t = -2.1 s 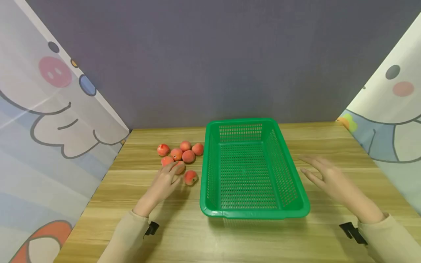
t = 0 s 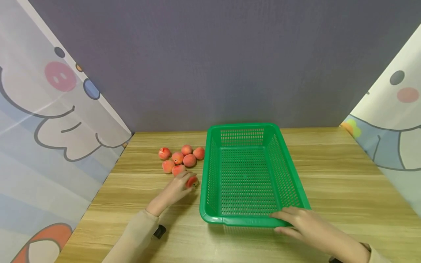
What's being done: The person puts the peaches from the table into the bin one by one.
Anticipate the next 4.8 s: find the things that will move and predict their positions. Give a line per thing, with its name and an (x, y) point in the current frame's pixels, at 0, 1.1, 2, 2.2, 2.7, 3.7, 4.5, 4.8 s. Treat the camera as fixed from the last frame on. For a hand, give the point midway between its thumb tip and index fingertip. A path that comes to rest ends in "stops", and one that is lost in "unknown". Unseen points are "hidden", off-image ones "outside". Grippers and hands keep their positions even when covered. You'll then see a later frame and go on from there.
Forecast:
pink-red peach: (192, 182) (192, 181) (190, 165) (190, 161) (194, 152) (223, 136) (250, 138) (257, 138)
left hand: (193, 184) (192, 185) (190, 166) (192, 163) (196, 154) (227, 140) (255, 142) (262, 142)

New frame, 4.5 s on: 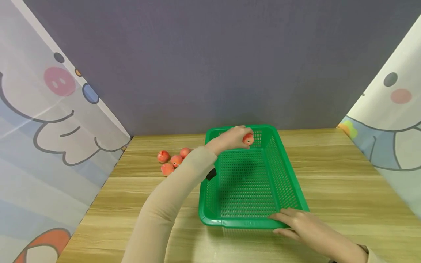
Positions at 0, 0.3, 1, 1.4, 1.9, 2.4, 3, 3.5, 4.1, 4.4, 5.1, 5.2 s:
pink-red peach: (248, 140) (255, 140) (260, 142) (261, 145) (262, 148) (261, 148) stops
left hand: (253, 144) (260, 143) (265, 145) (267, 148) (267, 151) (266, 152) (264, 156) (266, 154) (267, 152) stops

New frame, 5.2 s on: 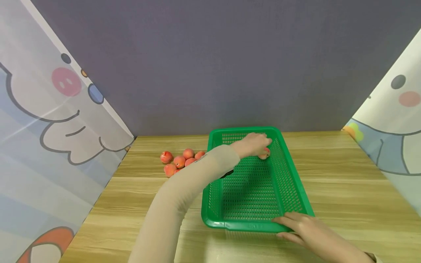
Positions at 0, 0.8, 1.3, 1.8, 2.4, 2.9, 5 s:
left hand: (270, 151) (262, 152) (241, 151) (219, 153) (198, 158) (189, 163) unknown

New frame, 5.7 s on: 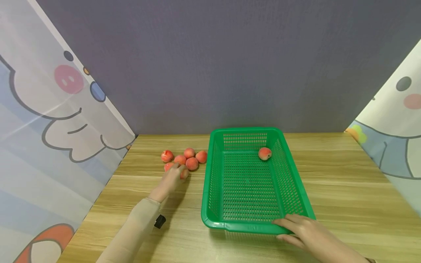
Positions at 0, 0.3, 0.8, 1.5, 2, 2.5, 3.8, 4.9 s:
pink-red peach: (184, 173) (184, 171) (185, 167) (190, 162) (194, 153) (203, 147) (242, 140) (251, 140)
left hand: (187, 169) (183, 174) (187, 167) (191, 164) (194, 155) (203, 149) (245, 141) (255, 141)

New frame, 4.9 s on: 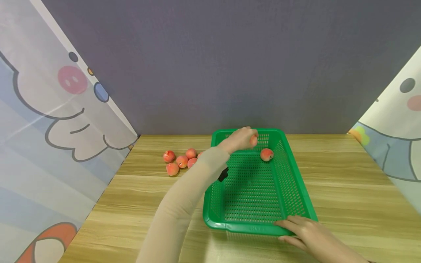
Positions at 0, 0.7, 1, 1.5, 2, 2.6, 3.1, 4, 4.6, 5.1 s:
pink-red peach: (253, 141) (251, 147) (250, 150) (249, 153) (248, 155) (248, 154) stops
left hand: (257, 142) (254, 146) (254, 149) (251, 155) (252, 154) (252, 153) (252, 152) (257, 151) (259, 152) (254, 150)

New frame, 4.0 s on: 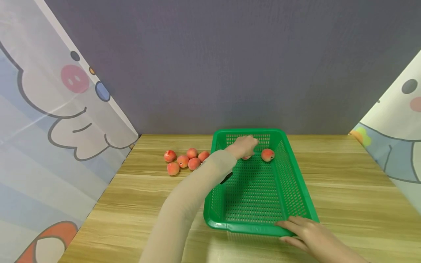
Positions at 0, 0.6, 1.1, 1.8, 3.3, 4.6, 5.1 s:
left hand: (258, 151) (260, 152) (255, 150) (239, 148) (188, 153) (173, 166) (172, 168)

